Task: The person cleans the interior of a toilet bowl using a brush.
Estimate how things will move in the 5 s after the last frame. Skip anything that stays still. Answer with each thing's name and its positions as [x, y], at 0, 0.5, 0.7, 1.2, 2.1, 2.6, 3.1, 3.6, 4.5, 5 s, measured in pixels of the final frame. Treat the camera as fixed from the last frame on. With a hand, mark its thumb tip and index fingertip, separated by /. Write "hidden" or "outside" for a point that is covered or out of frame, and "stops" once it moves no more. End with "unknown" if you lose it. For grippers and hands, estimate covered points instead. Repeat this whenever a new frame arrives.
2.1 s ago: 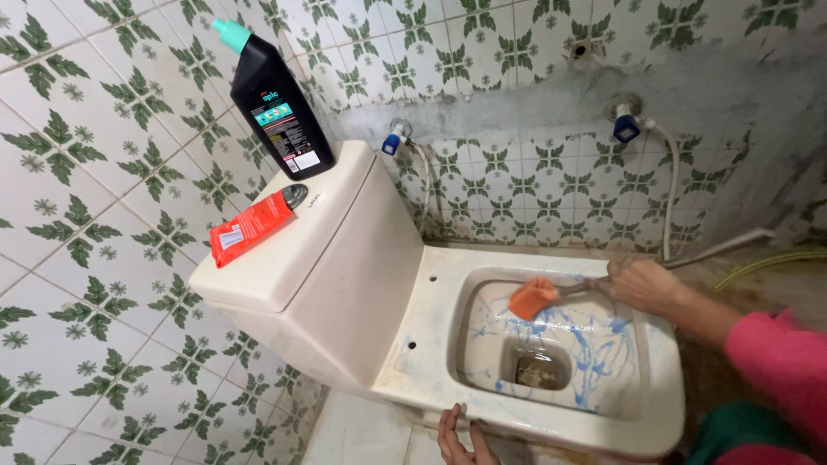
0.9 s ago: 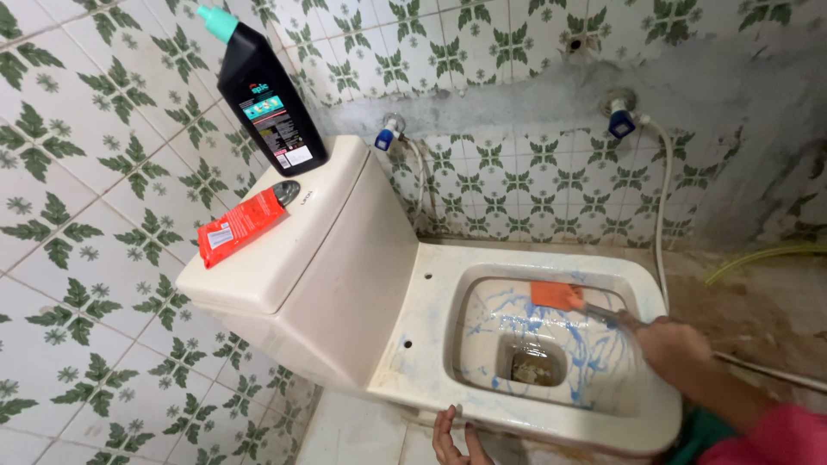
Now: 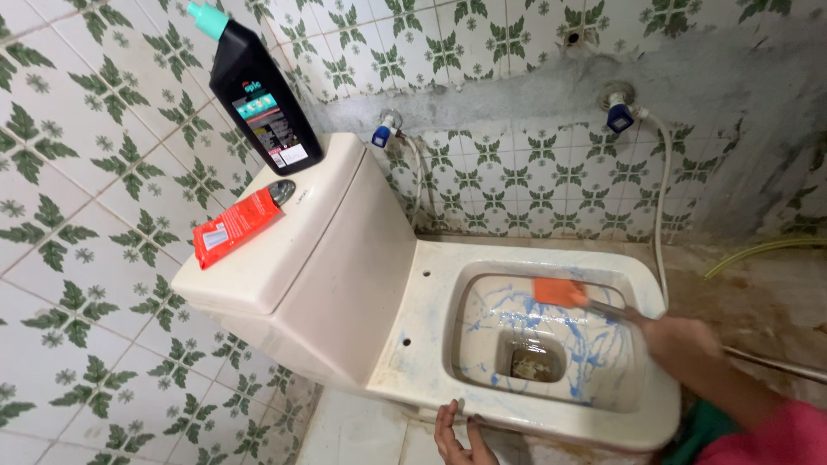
orange toilet brush with metal handle: [618, 313] [585, 307] [603, 313] [573, 305] [546, 333] [541, 321] [541, 323] [533, 344] [538, 342] [536, 334]
left hand: [471, 421]/[454, 407] [470, 420]/[452, 406] [470, 420]/[453, 407] [465, 412]/[449, 396] [480, 395]/[462, 381] stops
right hand: [654, 332]/[631, 307] [622, 325]/[593, 301] [645, 333]/[616, 309] [612, 322]/[583, 303] [565, 341]/[564, 340] [556, 331]/[562, 337] [559, 334]/[563, 337] [547, 352]/[557, 353] [566, 349]/[555, 333] [555, 343]/[548, 327]

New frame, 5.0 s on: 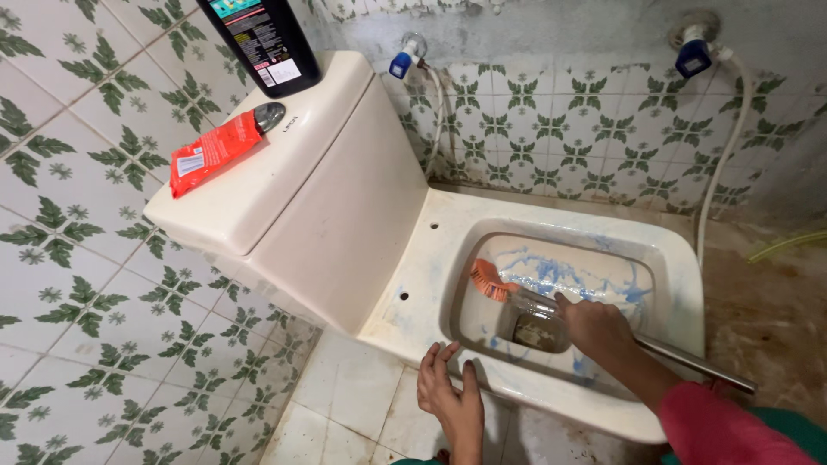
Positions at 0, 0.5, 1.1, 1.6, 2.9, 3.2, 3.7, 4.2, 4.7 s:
orange toilet brush with metal handle: [544, 301] [541, 303] [546, 325] [542, 315] [604, 283] [591, 272] [599, 281] [573, 292] [563, 309]
left hand: [469, 366]/[455, 346] [467, 367]/[451, 348] [469, 363]/[455, 345] [471, 365]/[455, 345] [469, 366]/[456, 345] [472, 365]/[459, 343] [485, 368]/[473, 347] [653, 416]/[627, 376] [627, 366]/[582, 336]
right hand: [564, 314]/[559, 295] [560, 317]/[554, 309] [569, 335]/[561, 327] [562, 328]/[558, 315] [628, 292]/[610, 278] [627, 286]/[602, 269] [620, 305]/[599, 278] [603, 312]/[581, 282] [579, 319]/[558, 290]

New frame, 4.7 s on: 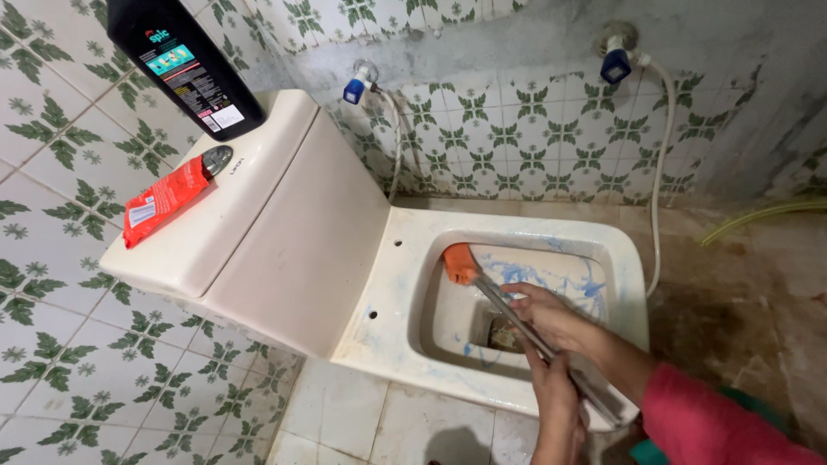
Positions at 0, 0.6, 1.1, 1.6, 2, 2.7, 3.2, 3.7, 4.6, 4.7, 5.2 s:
orange toilet brush with metal handle: [507, 310] [412, 315] [460, 305] [466, 304] [458, 301] [496, 312] [495, 315] [497, 317] [509, 323] [509, 322] [508, 288]
left hand: [563, 358]/[527, 334] [395, 351]/[380, 348] [430, 333]/[412, 334] [437, 330]/[418, 330] [431, 329]/[410, 329] [464, 339]/[443, 337] [462, 340]/[441, 337] [467, 344]/[446, 346] [532, 362]/[549, 375] [540, 368]/[552, 380] [404, 367]/[406, 358]
right hand: [522, 318]/[502, 293] [527, 293]/[522, 283] [588, 251]/[583, 242] [598, 245]/[592, 239] [597, 249]/[590, 242] [590, 254]/[583, 246] [583, 254]/[578, 248] [582, 256]/[577, 247] [500, 352]/[513, 335] [516, 348]/[523, 339] [545, 304]/[523, 279]

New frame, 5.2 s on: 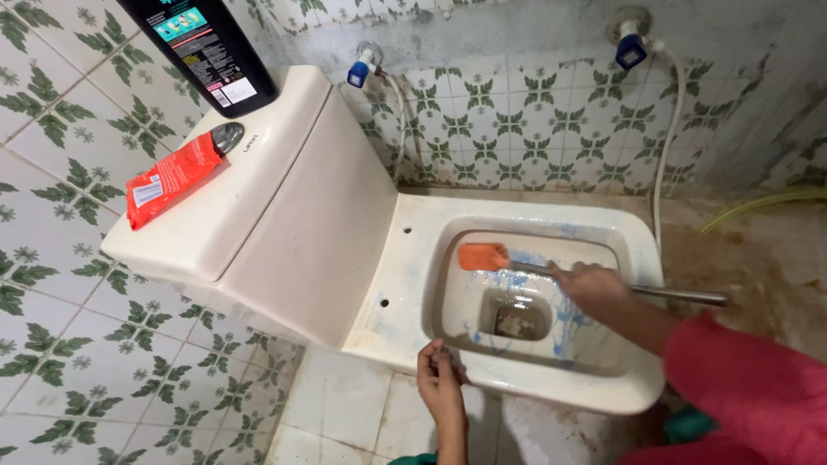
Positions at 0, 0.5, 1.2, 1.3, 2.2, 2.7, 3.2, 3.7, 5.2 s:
orange toilet brush with metal handle: [540, 270] [542, 274] [537, 314] [541, 333] [543, 336] [608, 309] [574, 311] [598, 327] [623, 317]
left hand: [442, 351]/[444, 342] [450, 349]/[448, 341] [434, 354]/[432, 345] [430, 354]/[428, 347] [444, 375]/[438, 366] [440, 374]/[434, 363] stops
right hand: [580, 284]/[556, 261] [581, 291]/[558, 269] [569, 329]/[551, 298] [584, 346]/[560, 320] [575, 345]/[568, 340] [640, 313]/[638, 310] [598, 315]/[599, 314] [632, 330]/[629, 324] [661, 311]/[658, 310]

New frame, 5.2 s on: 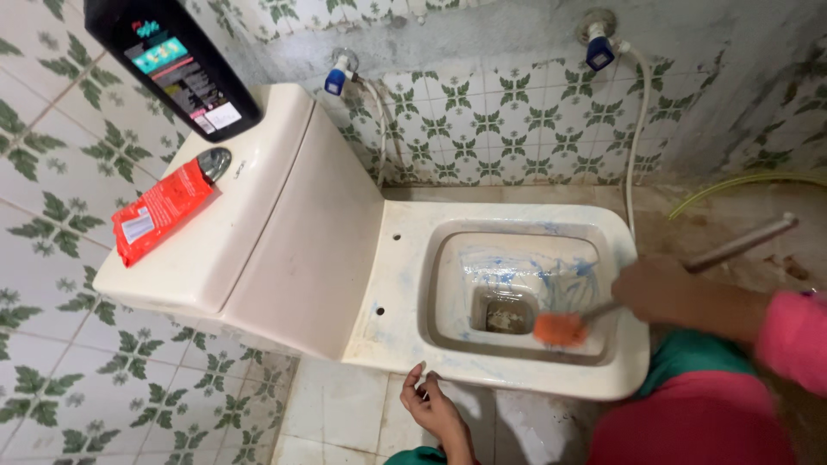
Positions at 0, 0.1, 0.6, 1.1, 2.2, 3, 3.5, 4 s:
orange toilet brush with metal handle: [602, 310] [599, 275] [603, 319] [614, 290] [618, 309] [565, 282] [558, 281] [618, 271]
right hand: [636, 303]/[634, 302] [624, 285]/[620, 284] [639, 306]/[634, 304] [632, 281]/[631, 271] [631, 300]/[623, 305] [595, 288]/[581, 275] [583, 286]/[570, 271] [640, 279]/[626, 259]

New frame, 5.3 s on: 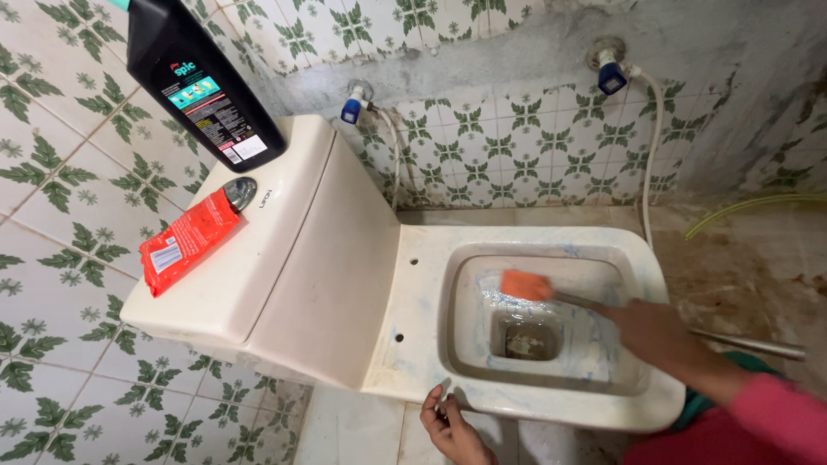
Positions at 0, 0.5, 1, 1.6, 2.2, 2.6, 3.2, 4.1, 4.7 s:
orange toilet brush with metal handle: [584, 304] [537, 365] [529, 352] [524, 339] [530, 350] [532, 348] [539, 302] [545, 303] [536, 320]
left hand: [450, 397]/[440, 389] [449, 400]/[441, 392] [445, 400]/[436, 390] [450, 395]/[442, 385] [448, 398]/[441, 387] [448, 397]/[441, 387] [462, 402]/[452, 392] [478, 406]/[472, 396] [480, 406]/[474, 396]
right hand: [614, 322]/[583, 296] [567, 381]/[549, 360] [553, 367]/[550, 355] [546, 353]/[544, 342] [560, 356]/[553, 367] [561, 351]/[556, 370] [564, 311]/[567, 319] [571, 309]/[556, 303] [568, 332]/[551, 318]

